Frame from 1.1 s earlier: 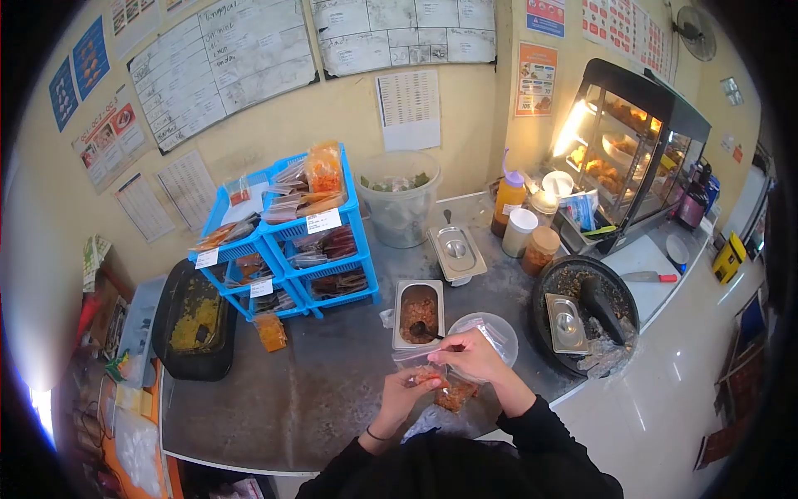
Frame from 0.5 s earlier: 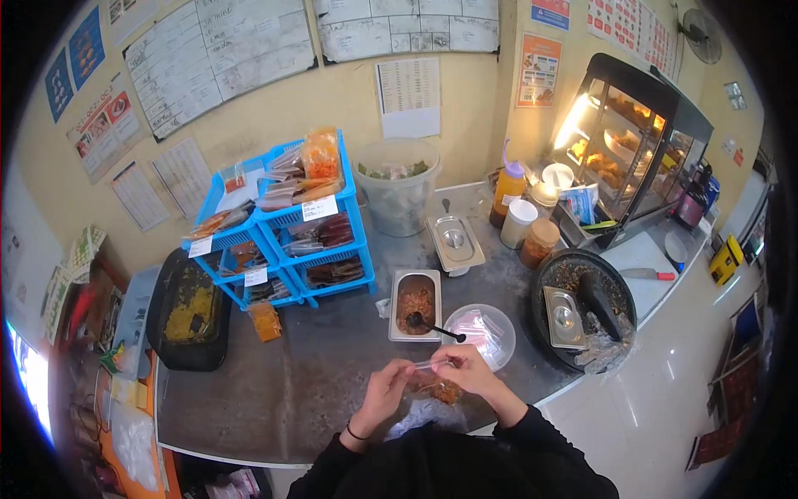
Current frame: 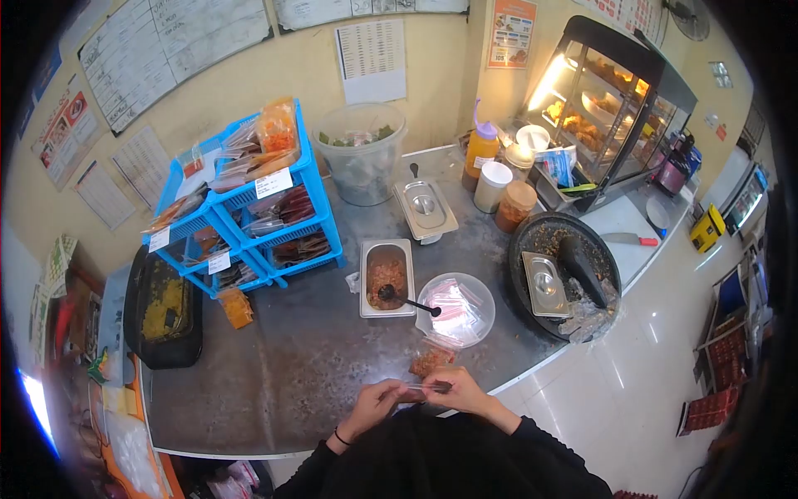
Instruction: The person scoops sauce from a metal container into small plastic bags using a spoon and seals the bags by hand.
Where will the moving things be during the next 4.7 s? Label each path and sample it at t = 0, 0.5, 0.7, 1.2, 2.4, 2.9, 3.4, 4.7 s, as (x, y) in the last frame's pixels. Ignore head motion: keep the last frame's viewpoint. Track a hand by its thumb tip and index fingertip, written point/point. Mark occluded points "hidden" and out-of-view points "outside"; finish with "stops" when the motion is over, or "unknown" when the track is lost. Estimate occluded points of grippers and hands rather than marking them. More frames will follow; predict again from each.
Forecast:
small plastic bag of sauce: (413, 394) (402, 412) (393, 419) (398, 423) (427, 374) (352, 377) (241, 275) hidden
small plastic bag of sauce: (431, 362) (431, 362) (431, 362) (431, 362) (442, 356) (360, 366) hidden hidden
left hand: (406, 390)/(408, 390) (402, 401)/(406, 396) (392, 408)/(397, 402) (393, 410)/(397, 404) (426, 355)/(421, 345) (296, 389)/(290, 381) (238, 420)/(232, 415) (267, 402)/(264, 395)
right hand: (425, 394)/(425, 389) (409, 408)/(411, 401) (400, 414)/(402, 408) (406, 416)/(408, 411) (439, 363)/(447, 351) (354, 365)/(361, 363) (245, 262)/(242, 261) (263, 362)/(259, 354)

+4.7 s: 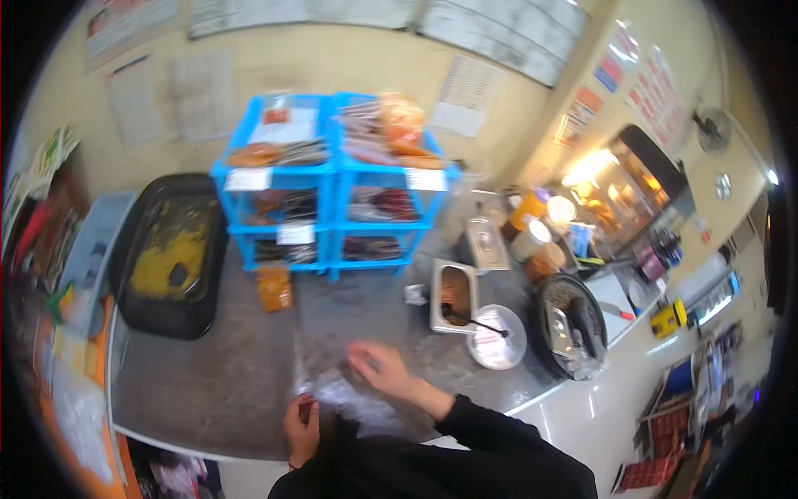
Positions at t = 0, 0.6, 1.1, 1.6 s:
open metal sauce container: (454, 297) (478, 281) (480, 234) (495, 230)
rectangular metal lid: (560, 332) (560, 326) (551, 331) (543, 249)
left hand: (315, 404)/(310, 395) (446, 311)/(440, 308) (438, 257)/(431, 260) (470, 344)/(464, 341)
right hand: (354, 359)/(349, 351) (562, 320)/(565, 316) (545, 351)/(554, 340) (569, 266)/(564, 252)

